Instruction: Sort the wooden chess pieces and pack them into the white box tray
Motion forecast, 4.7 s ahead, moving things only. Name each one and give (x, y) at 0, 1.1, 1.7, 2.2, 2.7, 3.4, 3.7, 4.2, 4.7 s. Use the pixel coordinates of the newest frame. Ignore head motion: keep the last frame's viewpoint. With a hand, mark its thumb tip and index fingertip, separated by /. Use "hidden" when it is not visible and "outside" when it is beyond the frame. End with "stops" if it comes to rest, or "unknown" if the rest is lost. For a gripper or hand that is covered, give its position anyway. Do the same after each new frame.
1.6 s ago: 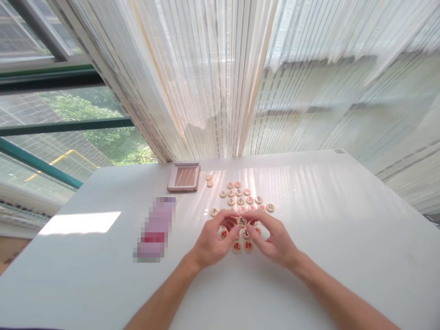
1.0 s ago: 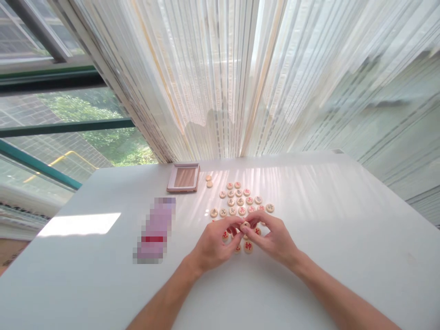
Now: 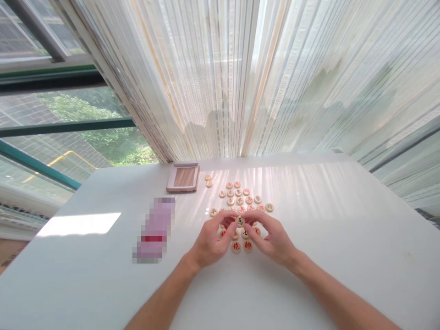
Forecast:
round wooden chess piece with black character: (240, 221) (238, 221) (242, 221) (245, 226) (242, 225) (205, 196) (206, 198) (206, 200) (215, 204)
left hand: (237, 225)/(241, 216) (232, 220)/(238, 217) (239, 229)/(242, 216) (242, 234)/(247, 221) (242, 232)/(244, 221) (205, 199)/(205, 192) (206, 198)/(207, 196) (203, 197)/(205, 197) (211, 207)/(219, 202)
right hand: (247, 227)/(241, 219) (247, 227)/(241, 219) (248, 224)/(242, 219) (244, 227)/(246, 226) (250, 221)/(246, 224) (255, 215)/(250, 213) (275, 194)/(273, 191) (278, 187)/(276, 186) (278, 187)/(276, 187)

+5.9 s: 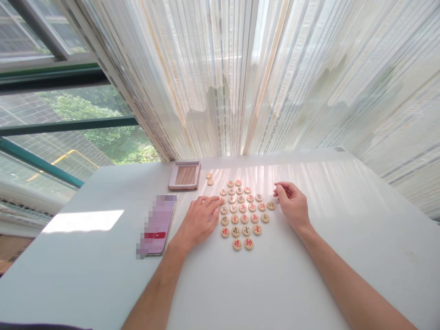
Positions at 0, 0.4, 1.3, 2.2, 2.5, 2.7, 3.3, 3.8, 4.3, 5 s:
round wooden chess piece with black character: (209, 176) (209, 176) (209, 176) (209, 176) (209, 176) (211, 176) (219, 176) (227, 176) (240, 215) (246, 218)
left hand: (217, 210)/(226, 201) (217, 207)/(224, 194) (216, 206)/(225, 193) (206, 199)/(214, 191) (203, 188)/(208, 177) (211, 182)/(212, 175) unknown
right hand: (277, 185)/(275, 185) (277, 185)/(275, 185) (277, 185)/(275, 185) (277, 185)/(274, 185) (277, 185)/(275, 185) (277, 185)/(275, 184) (278, 184)/(274, 185) (277, 187)/(273, 186) (248, 226)/(244, 215) (249, 223)/(248, 214)

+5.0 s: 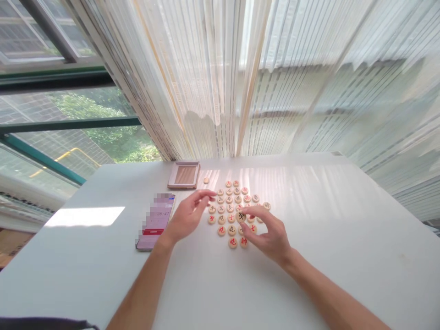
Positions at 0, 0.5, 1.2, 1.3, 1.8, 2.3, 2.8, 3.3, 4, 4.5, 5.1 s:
round wooden chess piece with black character: (241, 216) (251, 205) (240, 215) (239, 216) (237, 216) (237, 216) (240, 221) (239, 221) (237, 217) (237, 217) (235, 220)
left hand: (209, 199)/(215, 195) (199, 189)/(212, 182) (239, 217)/(236, 212) (238, 218)/(237, 213) (235, 220)/(236, 211) (236, 223)/(237, 212) (238, 228)/(243, 216) (238, 229)/(241, 218) (236, 223)/(238, 211) (237, 224)/(237, 213) (236, 221)/(231, 218)
right hand: (245, 222)/(243, 213) (252, 212)/(249, 199) (241, 221)/(238, 212) (241, 222)/(237, 212) (243, 222)/(237, 211) (244, 221)/(237, 213) (241, 222)/(241, 220) (244, 218)/(241, 220) (244, 222)/(239, 215) (244, 222)/(238, 215) (240, 226)/(235, 221)

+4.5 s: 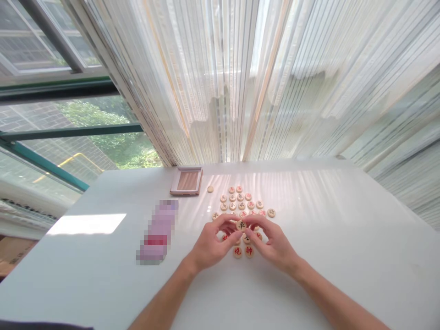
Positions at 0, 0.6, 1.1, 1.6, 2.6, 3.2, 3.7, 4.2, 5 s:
left hand: (241, 233)/(241, 221) (240, 229)/(235, 226) (235, 227)/(238, 226) (238, 232)/(240, 224) (243, 241)/(246, 228) (242, 240)/(244, 226) (238, 231)/(239, 221) (238, 231)/(238, 222) (233, 224)/(236, 223)

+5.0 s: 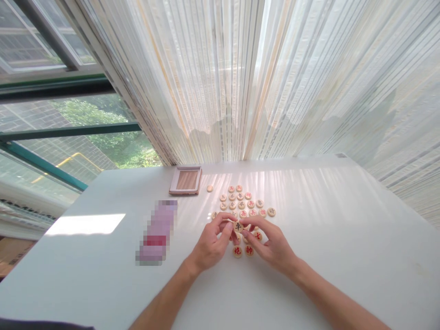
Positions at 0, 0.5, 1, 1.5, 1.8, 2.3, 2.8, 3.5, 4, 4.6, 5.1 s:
round wooden chess piece with black character: (238, 225) (240, 225) (244, 230) (242, 232) (215, 204) (209, 202) (212, 205) stops
left hand: (233, 224)/(237, 223) (240, 232)/(241, 220) (242, 238)/(244, 225) (244, 241)/(244, 231) (218, 211)/(217, 203) (209, 206)/(209, 200) (207, 207)/(214, 204) (213, 212)/(217, 206) (213, 212)/(217, 207) (214, 219)/(211, 203) (212, 215)/(210, 203)
right hand: (246, 232)/(240, 225) (248, 228)/(242, 222) (245, 231)/(245, 228) (245, 230)/(244, 231) (252, 224)/(247, 223) stops

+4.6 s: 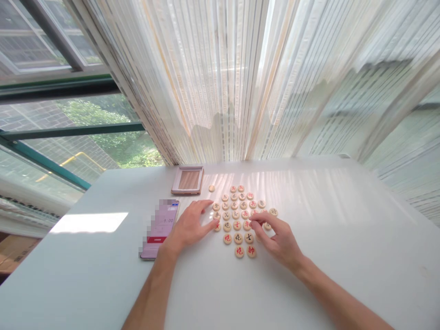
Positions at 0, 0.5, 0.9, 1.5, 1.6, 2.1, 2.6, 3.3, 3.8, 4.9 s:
round wooden chess piece with red character: (212, 188) (212, 188) (212, 188) (212, 188) (212, 188) (212, 188) (216, 186) (221, 184) (245, 191) (240, 232)
left hand: (216, 219)/(213, 203) (215, 214)/(212, 203) (214, 213)/(218, 205) (212, 210)/(219, 204) (211, 209)/(218, 202) (209, 192)/(216, 187) (214, 187)/(217, 188) (218, 187)/(222, 186) (242, 196)/(244, 189) (236, 240)/(239, 235)
right hand: (255, 223)/(251, 222) (255, 223)/(250, 223) (256, 222)/(251, 221) (255, 222)/(251, 221) (256, 222)/(251, 221) (258, 219)/(253, 217) (259, 217)/(254, 216) (260, 215)/(255, 214) (261, 215)/(257, 208) (245, 232)/(241, 230)

